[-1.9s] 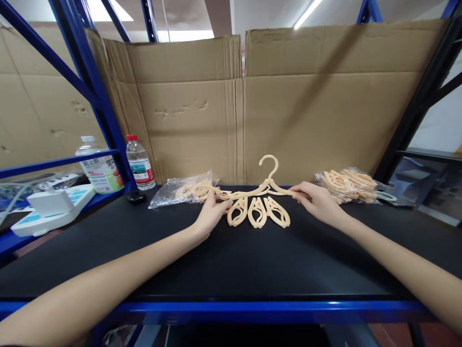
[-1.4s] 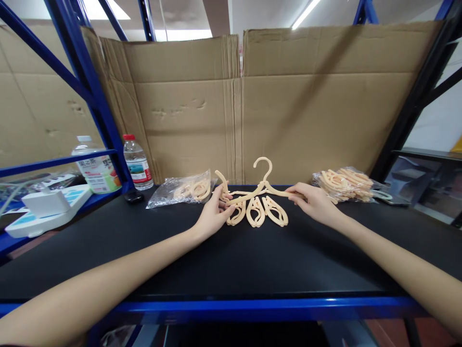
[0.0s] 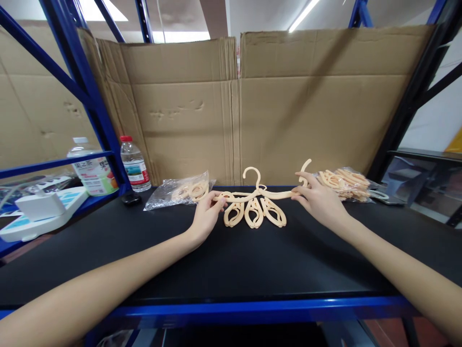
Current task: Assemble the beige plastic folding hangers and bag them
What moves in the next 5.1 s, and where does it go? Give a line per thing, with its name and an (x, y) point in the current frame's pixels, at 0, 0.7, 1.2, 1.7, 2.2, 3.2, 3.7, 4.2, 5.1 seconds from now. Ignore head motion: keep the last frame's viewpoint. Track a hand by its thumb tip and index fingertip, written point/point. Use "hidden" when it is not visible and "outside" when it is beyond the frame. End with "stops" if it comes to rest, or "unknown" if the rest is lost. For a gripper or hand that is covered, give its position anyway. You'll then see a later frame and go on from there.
beige plastic folding hanger: (257, 192) (257, 193) (257, 222) (266, 233) (260, 226) (261, 227) (263, 235) (297, 210) (291, 209)
beige plastic folding hanger: (274, 213) (274, 213) (274, 213) (274, 213) (274, 213) (274, 213) (274, 213) (274, 213) (265, 209)
left hand: (227, 198)/(227, 199) (228, 198)/(227, 199) (239, 200)/(234, 201) (258, 226)/(255, 218) (253, 218)/(253, 210) (257, 221)/(256, 223) (260, 225)/(260, 218) (264, 271)/(273, 242) (251, 245)/(256, 219)
right hand: (295, 193)/(294, 195) (296, 197)/(289, 191) (286, 198)/(285, 195) (277, 210)/(279, 205) (271, 222)/(268, 215) (272, 223)/(268, 219) (267, 227)/(261, 222) (296, 206)/(289, 198) (264, 226)/(258, 207)

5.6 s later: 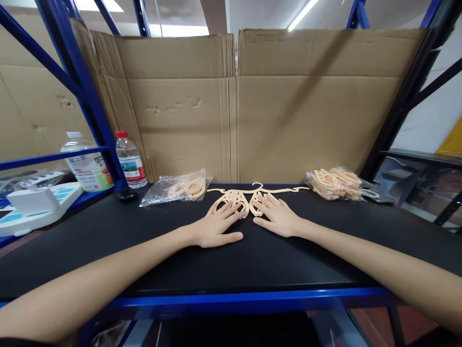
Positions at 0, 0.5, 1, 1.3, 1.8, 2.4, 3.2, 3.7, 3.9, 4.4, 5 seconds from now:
beige plastic folding hanger: (258, 190) (258, 190) (258, 190) (259, 190) (263, 183) (266, 168) (248, 189) (249, 189) (250, 188) (244, 185) (249, 193)
right hand: (254, 220)/(251, 202) (287, 189)/(281, 190) (286, 196)/(279, 189) (285, 194)/(280, 193) (286, 190)/(285, 191) (291, 183)/(292, 183) (282, 195)/(285, 196) (289, 190)/(291, 192) (291, 191)/(291, 193) (281, 195)/(277, 196) (281, 193)/(276, 187)

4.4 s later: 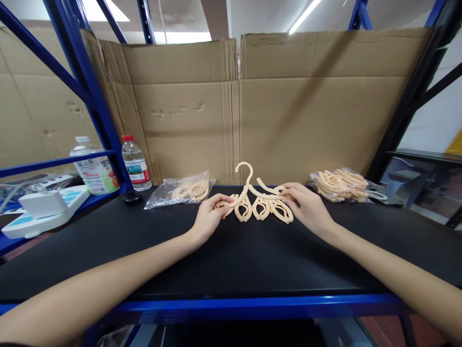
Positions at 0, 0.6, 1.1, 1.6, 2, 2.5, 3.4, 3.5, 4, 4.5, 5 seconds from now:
beige plastic folding hanger: (282, 211) (282, 211) (282, 211) (282, 211) (282, 211) (282, 211) (282, 211) (282, 211) (278, 205) (271, 192) (272, 193)
beige plastic folding hanger: (248, 188) (253, 195) (256, 225) (256, 227) (257, 228) (256, 235) (296, 208) (296, 208) (298, 207) (289, 195) (286, 190)
beige plastic folding hanger: (261, 208) (261, 208) (261, 208) (261, 208) (261, 208) (261, 208) (261, 208) (261, 208) (260, 206) (257, 192) (257, 191)
beige plastic folding hanger: (243, 209) (243, 209) (243, 209) (243, 209) (243, 209) (243, 209) (243, 209) (244, 206) (243, 205) (243, 192) (242, 192)
beige plastic folding hanger: (227, 205) (227, 205) (227, 205) (227, 205) (227, 205) (227, 205) (227, 205) (227, 205) (226, 205) (228, 193) (227, 192)
left hand: (232, 207)/(234, 205) (229, 199)/(219, 189) (248, 213)/(243, 205) (252, 217)/(248, 209) (251, 216)/(247, 210) (255, 219)/(254, 211) (245, 226)/(251, 214) (245, 228)/(251, 217) (247, 235)/(253, 214) (252, 213)/(252, 199) (242, 216)/(245, 203)
right hand: (285, 197)/(281, 198) (285, 195)/(280, 189) (271, 219)/(268, 217) (267, 236)/(252, 226) (266, 232)/(265, 235) (264, 239)/(253, 237) (293, 207)/(297, 209) (293, 207)/(297, 208) (267, 225)/(263, 207) (258, 205)/(258, 194) (275, 197)/(275, 188)

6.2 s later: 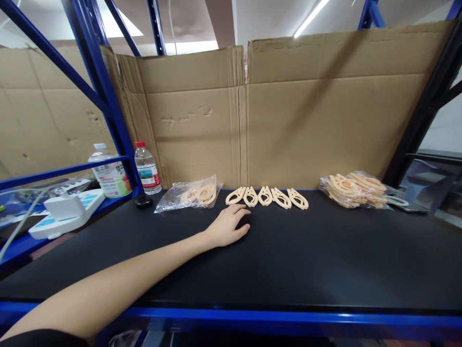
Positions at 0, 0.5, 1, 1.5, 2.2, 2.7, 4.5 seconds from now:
clear plastic bag: (179, 197) (179, 197) (179, 197) (182, 196) (274, 232) (270, 237) (274, 235)
left hand: (249, 226)/(252, 215) (248, 226)/(251, 215) (227, 198)/(228, 190) (215, 193)/(217, 195) (262, 264)/(267, 265) (265, 241)/(264, 218) (260, 250)/(273, 253)

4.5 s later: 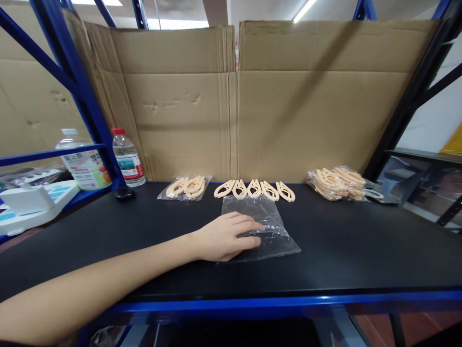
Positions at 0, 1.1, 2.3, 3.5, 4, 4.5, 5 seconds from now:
beige plastic folding hanger: (270, 191) (270, 191) (270, 191) (270, 191) (272, 192) (300, 204) (291, 239)
beige plastic folding hanger: (286, 192) (286, 192) (280, 242) hidden (269, 213) stops
left hand: (245, 243)/(257, 245) (248, 248)/(259, 236) (250, 251)/(266, 235) (251, 253)/(268, 227) (250, 255)/(268, 234) (251, 254)/(268, 237) (251, 255)/(268, 232)

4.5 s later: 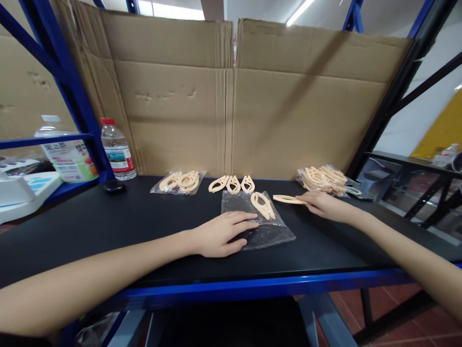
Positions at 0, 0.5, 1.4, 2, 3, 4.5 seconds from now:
beige plastic folding hanger: (290, 200) (282, 226) (232, 203) stops
beige plastic folding hanger: (248, 184) (248, 184) (248, 184) (252, 185) (278, 244) hidden
left hand: (245, 243)/(261, 228) (245, 244)/(261, 223) (245, 244)/(261, 219) (245, 244)/(262, 222) (244, 242)/(262, 217) (245, 242)/(257, 212)
right hand: (306, 204)/(294, 201) (312, 232)/(299, 226) (255, 224)/(252, 230) (260, 185)/(252, 183) (308, 265)/(286, 262) (257, 221)/(249, 215)

